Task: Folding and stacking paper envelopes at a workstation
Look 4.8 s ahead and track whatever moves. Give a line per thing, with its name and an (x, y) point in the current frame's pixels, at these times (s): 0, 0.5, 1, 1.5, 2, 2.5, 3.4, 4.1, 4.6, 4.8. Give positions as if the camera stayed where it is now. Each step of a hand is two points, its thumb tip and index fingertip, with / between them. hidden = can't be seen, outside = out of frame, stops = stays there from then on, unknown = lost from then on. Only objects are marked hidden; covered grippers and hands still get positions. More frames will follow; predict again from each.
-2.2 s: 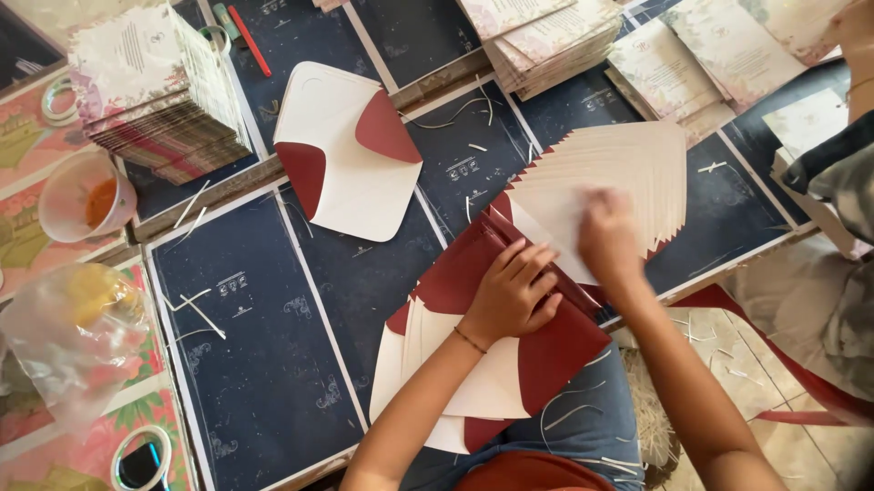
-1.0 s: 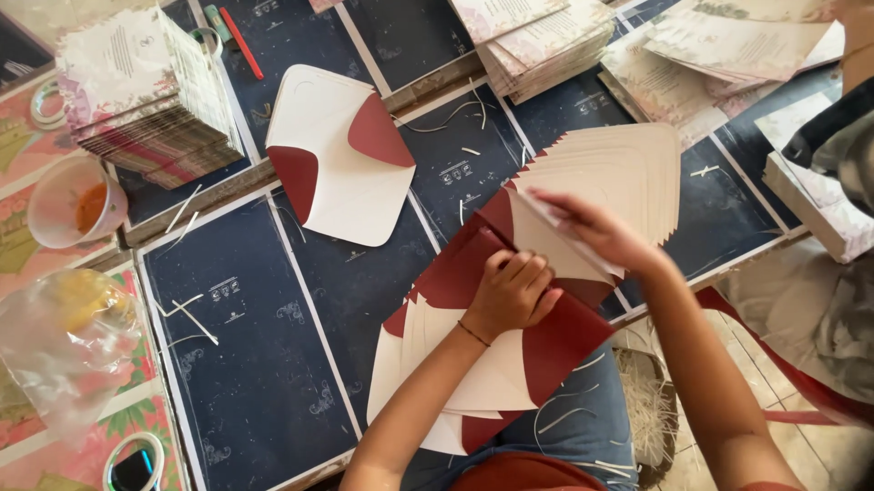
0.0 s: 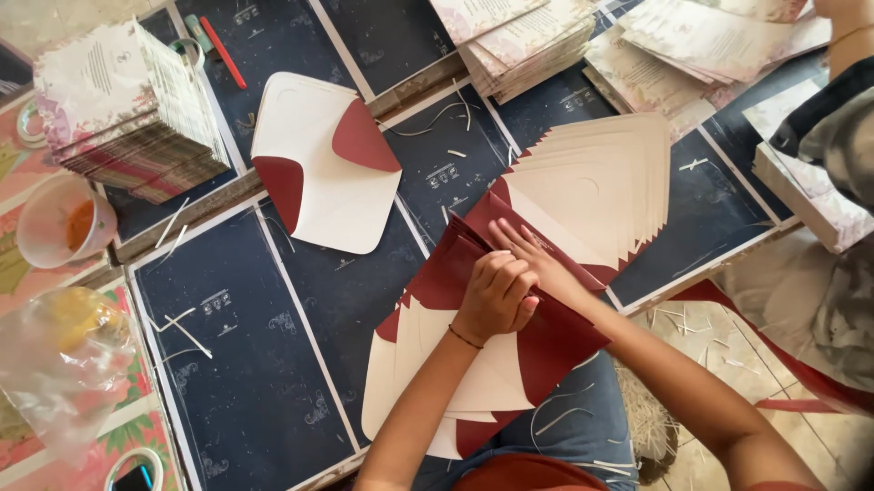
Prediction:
stack of maroon and white envelopes: (516, 286) (513, 285) (516, 284) (515, 287) (512, 281) (512, 287) (508, 291) (428, 345) (397, 369) (396, 370)
left hand: (537, 304)/(536, 275) (557, 273)/(546, 256) (575, 260)/(560, 246) (547, 291)/(541, 274) (570, 251)/(568, 236) (565, 256)/(562, 244) (562, 242)/(564, 233) (479, 317)/(482, 298) (461, 356)/(449, 335) (444, 380)/(446, 344)
right hand: (502, 266)/(484, 243) (547, 213)/(521, 186) (628, 162)/(612, 158) (517, 248)/(499, 219) (622, 173)/(597, 159) (562, 213)/(557, 201) (543, 231)/(528, 196) (559, 229)/(538, 225) (449, 288)/(426, 259) (423, 313)/(419, 274)

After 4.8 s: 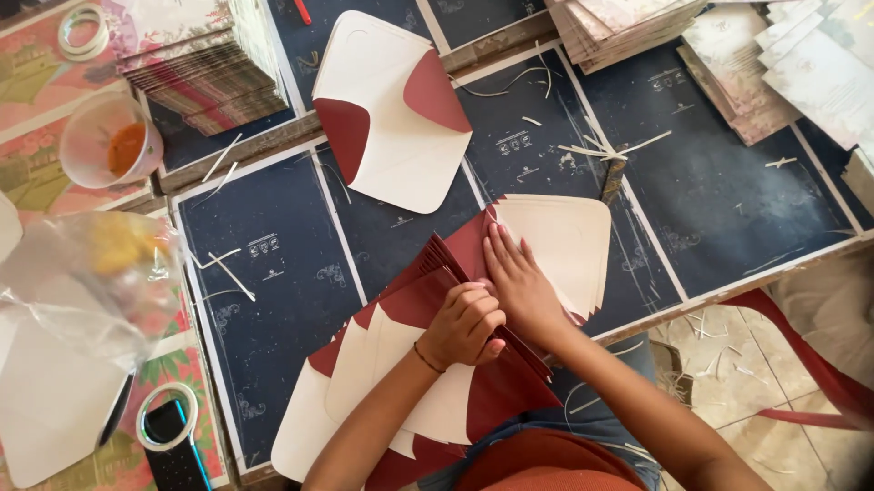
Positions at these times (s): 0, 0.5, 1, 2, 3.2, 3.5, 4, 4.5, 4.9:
stack of maroon and white envelopes: (451, 333) (451, 325) (455, 329) (450, 326) (440, 336) (442, 340) (451, 346) (413, 374) (465, 298)
left hand: (505, 348)/(505, 313) (545, 292)/(546, 274) (540, 295)/(537, 276) (545, 287)/(543, 267) (532, 311)/(531, 285) (532, 314)/(534, 289) (521, 320)/(545, 306) outside outside
right hand: (480, 279)/(481, 240) (600, 224)/(584, 212) (540, 245)/(523, 215) (588, 228)/(572, 222) (523, 262)/(504, 229) (519, 268)/(506, 243) (561, 253)/(541, 264) (431, 362)/(437, 307) (503, 285)/(521, 258)

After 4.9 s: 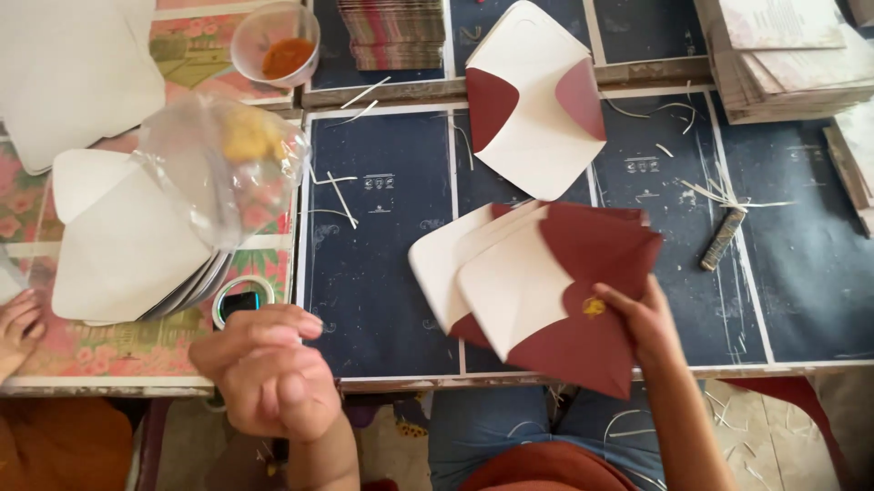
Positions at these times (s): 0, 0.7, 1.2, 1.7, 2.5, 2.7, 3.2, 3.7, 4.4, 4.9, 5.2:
stack of maroon and white envelopes: (549, 289) (518, 262) (511, 352) (489, 257) (520, 318) (511, 322) (511, 314) (506, 284) (494, 276) stops
left hand: (284, 379)/(299, 356) (456, 332)/(438, 300) (437, 350)/(424, 325) (459, 281)/(397, 229) (469, 346)/(414, 277) (470, 366)/(465, 330) (474, 354)/(410, 279) (469, 302)/(424, 284) (467, 311)/(422, 303) (482, 296)/(387, 260) (528, 316)/(515, 266)
right hand: (597, 286)/(616, 269) (562, 345)/(566, 327) (566, 307)/(579, 258) (518, 284)/(562, 239) (545, 344)/(559, 290) (554, 357)/(581, 283) (563, 343)/(572, 298) (551, 303)/(582, 276) (474, 296)/(489, 242) (535, 275)/(554, 232) (527, 276)/(549, 230)

